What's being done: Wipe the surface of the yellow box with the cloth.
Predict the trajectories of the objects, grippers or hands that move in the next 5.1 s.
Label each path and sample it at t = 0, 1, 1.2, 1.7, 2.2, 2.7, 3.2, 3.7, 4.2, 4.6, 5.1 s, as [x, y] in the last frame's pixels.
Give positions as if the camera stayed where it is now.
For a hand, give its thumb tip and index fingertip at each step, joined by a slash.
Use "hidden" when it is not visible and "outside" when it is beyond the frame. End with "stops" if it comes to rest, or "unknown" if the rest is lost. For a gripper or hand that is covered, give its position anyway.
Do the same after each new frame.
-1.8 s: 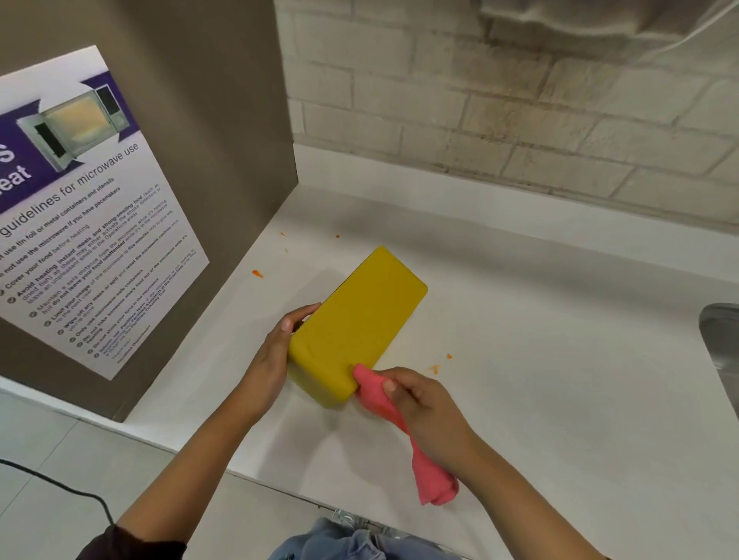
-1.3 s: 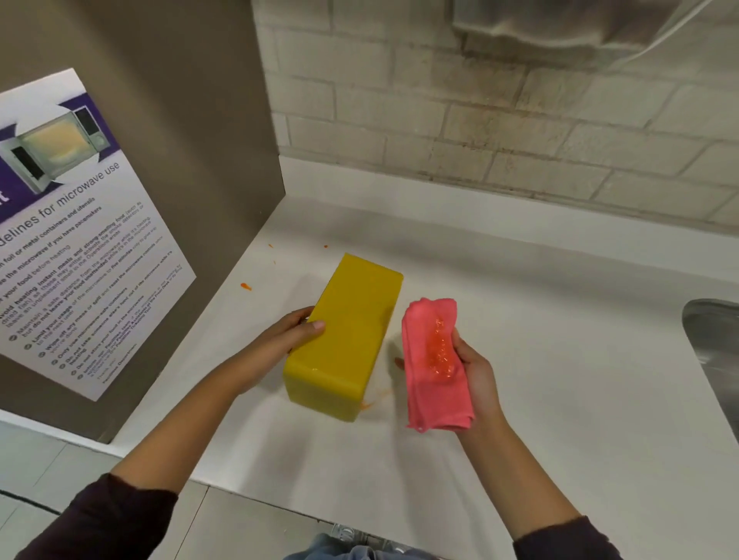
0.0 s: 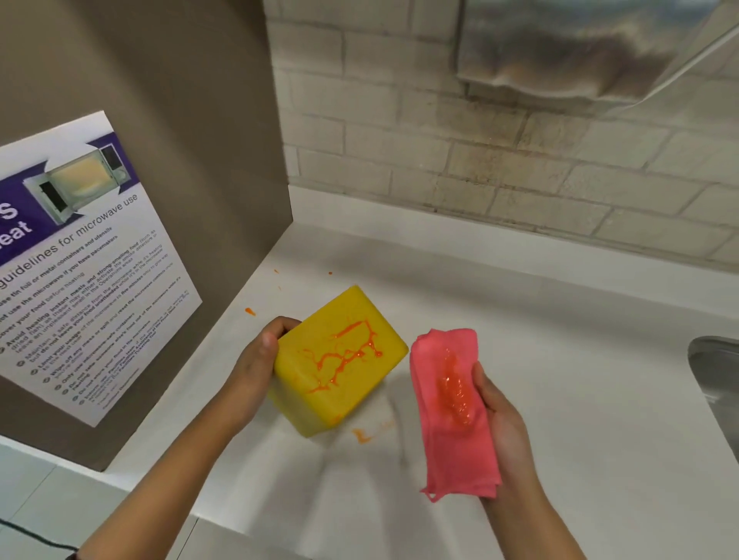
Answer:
yellow tissue box: [337, 361] [335, 384] [335, 373] [337, 375] [341, 376] [343, 378] [344, 378] [340, 376] [344, 370] [341, 365] [337, 360]
pink cloth with orange stain: [454, 413] [388, 358] [380, 375] [374, 363] [377, 377] [391, 377] [381, 371] [366, 369] [344, 372] [328, 403] [358, 462]
left hand: [273, 335]/[311, 333] [300, 346]/[323, 347] [298, 343]/[320, 343] [300, 345]/[321, 346] [304, 348]/[323, 347] [312, 348]/[325, 347] [314, 350]/[326, 349] [305, 347]/[324, 347] [304, 339]/[324, 345] [303, 333]/[319, 342] [288, 334]/[310, 339]
right hand: [467, 368]/[437, 370] [399, 328]/[381, 335] [394, 350]/[371, 351] [388, 344]/[368, 343] [393, 356]/[370, 359] [409, 354]/[390, 360] [402, 355]/[380, 356] [379, 352]/[359, 353] [354, 356]/[332, 354] [348, 377]/[325, 383] [370, 451]/[353, 444]

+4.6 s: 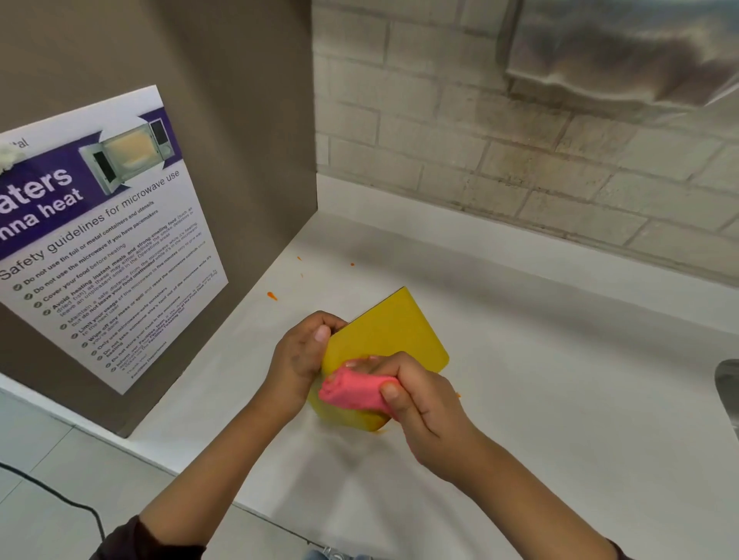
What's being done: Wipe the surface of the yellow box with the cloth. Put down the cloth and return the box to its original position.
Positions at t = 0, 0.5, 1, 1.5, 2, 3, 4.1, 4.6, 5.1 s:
yellow tissue box: [374, 356] [366, 348] [358, 347] [346, 342] [348, 339] [326, 338] [353, 340] stops
pink cloth with orange stain: [360, 391] [384, 454] [468, 376] [416, 401] [472, 409] [490, 452] outside outside hidden
left hand: [336, 321]/[347, 331] [320, 320]/[339, 327] [313, 320]/[336, 322] [305, 326]/[324, 320] [366, 362]/[334, 305] [402, 337]/[377, 300] [728, 511]/outside [554, 430]/[581, 435] [297, 354]/[305, 332]
right hand: [383, 367]/[357, 371] [396, 443]/[376, 434] [487, 340]/[466, 338] [440, 354]/[428, 365] [488, 379]/[467, 370] [507, 438]/[479, 423] outside [670, 509]/[651, 495] [415, 383]/[432, 356]

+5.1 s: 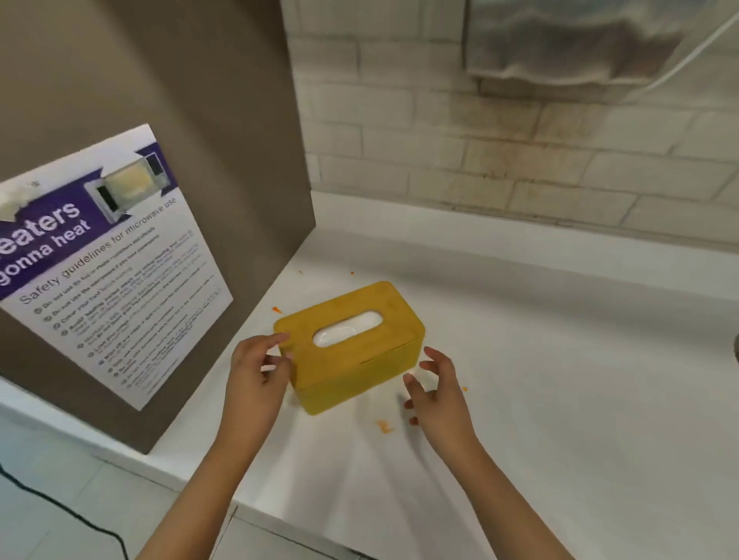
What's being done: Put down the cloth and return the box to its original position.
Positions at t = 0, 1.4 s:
yellow tissue box: [350, 346] [314, 261]
left hand: [287, 352]/[292, 330] [292, 251]/[272, 247]
right hand: [405, 371]/[420, 345] [330, 209]/[353, 214]

